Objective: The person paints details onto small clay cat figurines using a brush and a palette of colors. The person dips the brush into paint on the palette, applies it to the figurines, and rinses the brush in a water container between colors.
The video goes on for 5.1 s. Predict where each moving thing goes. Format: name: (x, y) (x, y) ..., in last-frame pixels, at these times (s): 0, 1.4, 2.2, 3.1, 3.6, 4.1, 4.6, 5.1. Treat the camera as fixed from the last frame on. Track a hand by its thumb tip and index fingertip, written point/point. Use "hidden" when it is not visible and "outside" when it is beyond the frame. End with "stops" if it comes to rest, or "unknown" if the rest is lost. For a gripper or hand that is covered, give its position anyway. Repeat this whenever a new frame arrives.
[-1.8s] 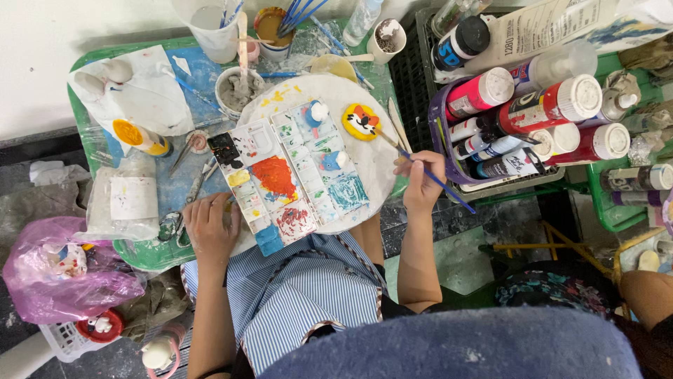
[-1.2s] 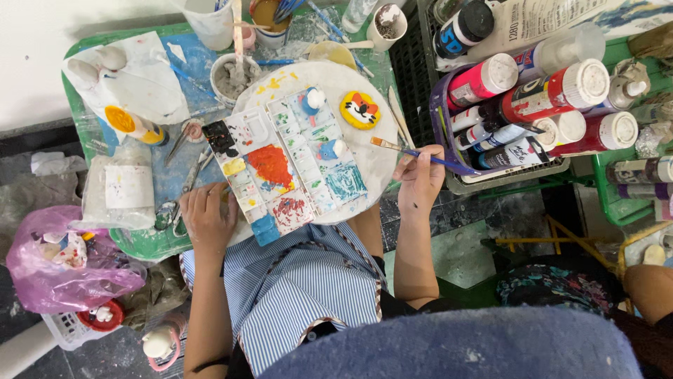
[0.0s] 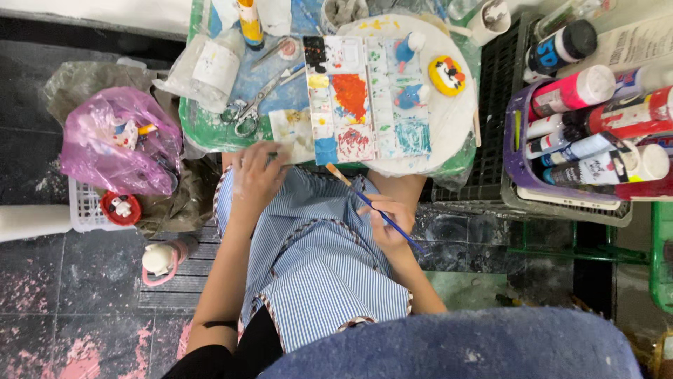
blue-handled paintbrush: (375, 208) (332, 185) (344, 185) (485, 183) (481, 194) (469, 197) (440, 192) (467, 199)
white folding paint palette: (367, 99) (367, 99) (367, 99) (386, 64) (440, 54) (454, 55) (461, 47) (461, 47)
yellow clay cat face: (447, 76) (447, 76) (447, 76) (458, 112) (408, 139) (402, 134) (451, 119) (451, 119)
blue and white clay figurine: (409, 46) (409, 46) (409, 46) (451, 58) (459, 104) (457, 109) (466, 102) (466, 102)
blue and white clay figurine: (413, 96) (413, 96) (413, 96) (418, 88) (419, 76) (425, 73) stops
left hand: (286, 169)/(282, 153) (285, 158)/(280, 147) (284, 157)/(281, 143) (305, 183)/(308, 170) (363, 183)/(364, 145) (358, 172)/(358, 135) (356, 165)/(358, 134) (355, 164)/(358, 134)
right hand: (372, 210)/(377, 205) (321, 180)/(326, 175) (334, 184)/(338, 177) (472, 187)/(477, 185) (472, 198)/(474, 196) (467, 192)/(462, 190) (435, 185)/(430, 181) (463, 193)/(459, 189)

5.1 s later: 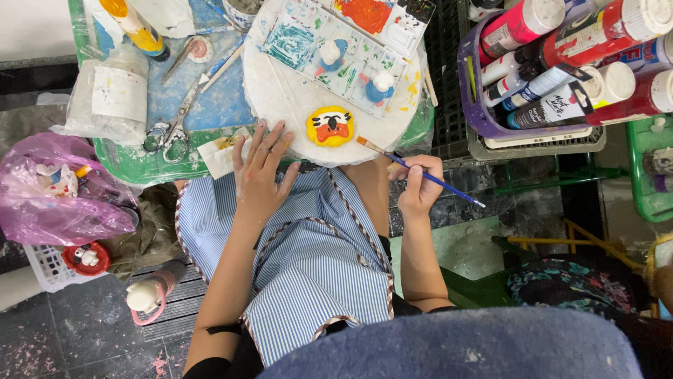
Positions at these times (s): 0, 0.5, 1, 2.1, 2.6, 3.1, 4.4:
blue-handled paintbrush: (421, 172) (432, 160) (486, 143) (359, 13) outside outside outside
paint-stained folded tissue: (224, 154) (224, 154) (242, 151) (236, 155) stops
left hand: (297, 165)/(289, 133) (297, 165)/(290, 134) (246, 153)/(236, 137) (211, 131)/(208, 128) stops
right hand: (416, 166)/(412, 162) (425, 152)/(427, 147) (479, 135)/(479, 136) (329, 29)/(340, 25) (323, 8)/(335, 12) (313, 3)/(325, 4) outside

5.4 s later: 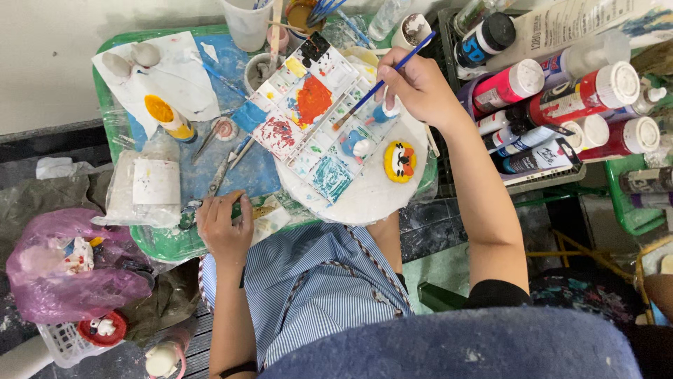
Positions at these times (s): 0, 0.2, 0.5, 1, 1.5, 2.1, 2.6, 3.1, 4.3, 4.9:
blue-handled paintbrush: (384, 81) (387, 79) (391, 82) (380, 81) (389, 80) (381, 82) (373, 80) (376, 72) (444, 70) (476, 188)
left hand: (244, 196)/(241, 194) (244, 196)/(241, 194) (243, 196)/(240, 194) (244, 196)/(241, 194) (244, 196)/(241, 195) (244, 194)/(240, 192) (244, 195)/(241, 192) (245, 195)/(242, 192) (245, 197)/(240, 193) (231, 203)/(239, 198)
right hand: (383, 70)/(382, 78) (387, 69)/(387, 76) (390, 72)/(390, 78) (376, 71)/(379, 77) (386, 67)/(387, 74) (378, 68)/(380, 77) (369, 66)/(371, 76) (373, 61)/(374, 68) (440, 67)/(454, 61) (494, 187)/(488, 187)

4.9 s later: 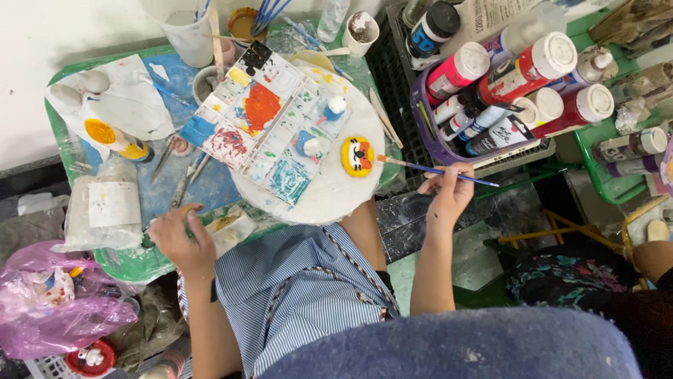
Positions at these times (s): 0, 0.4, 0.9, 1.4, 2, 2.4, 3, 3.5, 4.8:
blue-handled paintbrush: (437, 172) (421, 172) (403, 187) (365, 166) (346, 130) (318, 123) (328, 130) (339, 109) (403, 104)
white folding paint palette: (267, 123) (255, 130) (299, 110) (314, 114) (333, 129) (338, 158) stops
yellow clay cat face: (357, 156) (346, 160) (303, 190) (297, 189) (269, 176) (250, 134) stops
blue and white clay figurine: (334, 108) (322, 113) (339, 150) (341, 158) (324, 175) (291, 172) stops
blue and white clay figurine: (309, 145) (294, 148) (290, 134) (298, 131) (304, 127) (319, 133) (317, 133) stops
left hand: (192, 214)/(200, 208) (312, 240)/(314, 218) (278, 228)/(267, 204) (272, 218)/(258, 190) (267, 211)/(247, 183) (256, 193)/(236, 168) (253, 190)/(236, 164) (256, 193)/(239, 165) (211, 228)/(202, 216)
right hand: (453, 169)/(449, 170) (434, 174)/(427, 171) (401, 183)/(404, 183) (361, 162)/(361, 162) (339, 130)/(341, 127) (309, 125)/(310, 117) (317, 131)/(317, 128) (330, 111)/(329, 108) (397, 101)/(402, 96)

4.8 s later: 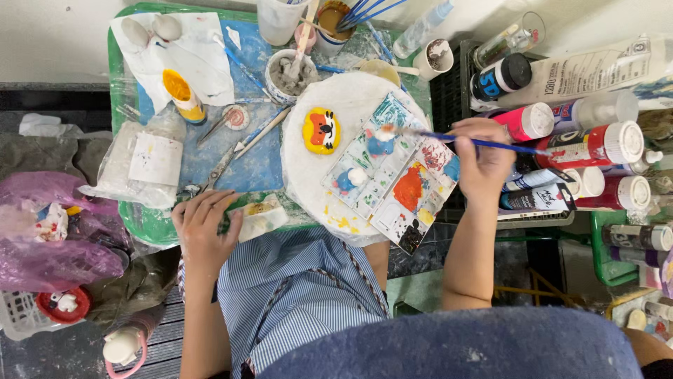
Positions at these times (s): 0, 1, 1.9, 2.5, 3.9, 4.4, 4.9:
blue-handled paintbrush: (463, 140) (418, 118) (408, 119) (402, 135) (449, 206) (463, 237) (458, 234)
white folding paint palette: (395, 173) (395, 173) (395, 173) (395, 173) (395, 133) (364, 116) (338, 135)
yellow clay cat face: (321, 131) (321, 131) (321, 131) (321, 131) (328, 171) (371, 201) (405, 185)
blue and white clay figurine: (351, 179) (351, 179) (351, 179) (351, 179) (384, 181) (406, 161) (403, 137)
blue and white clay figurine: (381, 140) (381, 140) (381, 140) (381, 140) (373, 130) (360, 146) (363, 160)
left hand: (238, 209)/(233, 195) (231, 201)/(217, 184) (234, 200)/(218, 185) (234, 201)/(218, 186) (301, 221)/(309, 202) (320, 234)/(332, 217) (348, 250)/(356, 231)
right hand: (458, 135)/(464, 132) (401, 120)/(404, 116) (394, 120)/(398, 116) (388, 134)/(388, 130) (444, 202)/(453, 201) (468, 235)/(470, 238) (460, 234)/(460, 228)

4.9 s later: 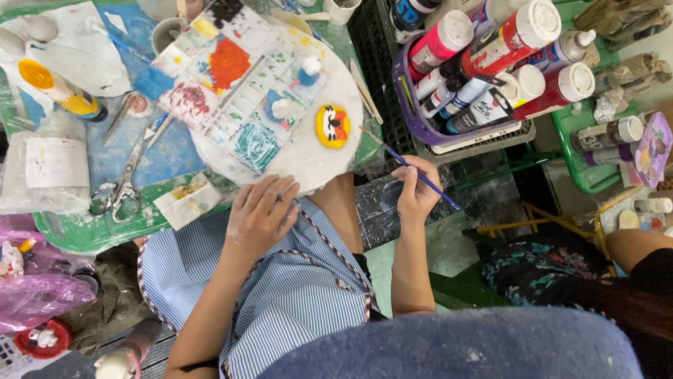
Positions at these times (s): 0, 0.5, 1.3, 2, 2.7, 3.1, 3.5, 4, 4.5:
blue-handled paintbrush: (409, 167) (388, 153) (401, 152) (416, 146) (404, 147) (405, 156) (398, 172) (403, 176) (387, 180)
white folding paint palette: (240, 84) (234, 91) (229, 94) (225, 97) (228, 85) (236, 75) stops
yellow clay cat face: (332, 125) (338, 104) (334, 102) (333, 110) (329, 127) stops
blue and white clay figurine: (308, 71) (301, 58) (294, 58) (294, 64) (306, 70) (314, 74) stops
left hand: (294, 207)/(295, 185) (305, 206)/(308, 184) (307, 207)/(311, 185) (299, 208)/(304, 190) (270, 203)/(268, 191) (266, 201)/(263, 187) (266, 200)/(263, 187) (262, 199)/(259, 187) (261, 197)/(257, 185)
right hand: (410, 166)/(409, 161) (386, 150)/(391, 149) (394, 147)/(400, 147) (418, 138)/(418, 140) (406, 141)/(408, 142) (402, 154)/(408, 150) (389, 168)/(396, 166) (393, 169)/(400, 168) (382, 176)/(389, 177)

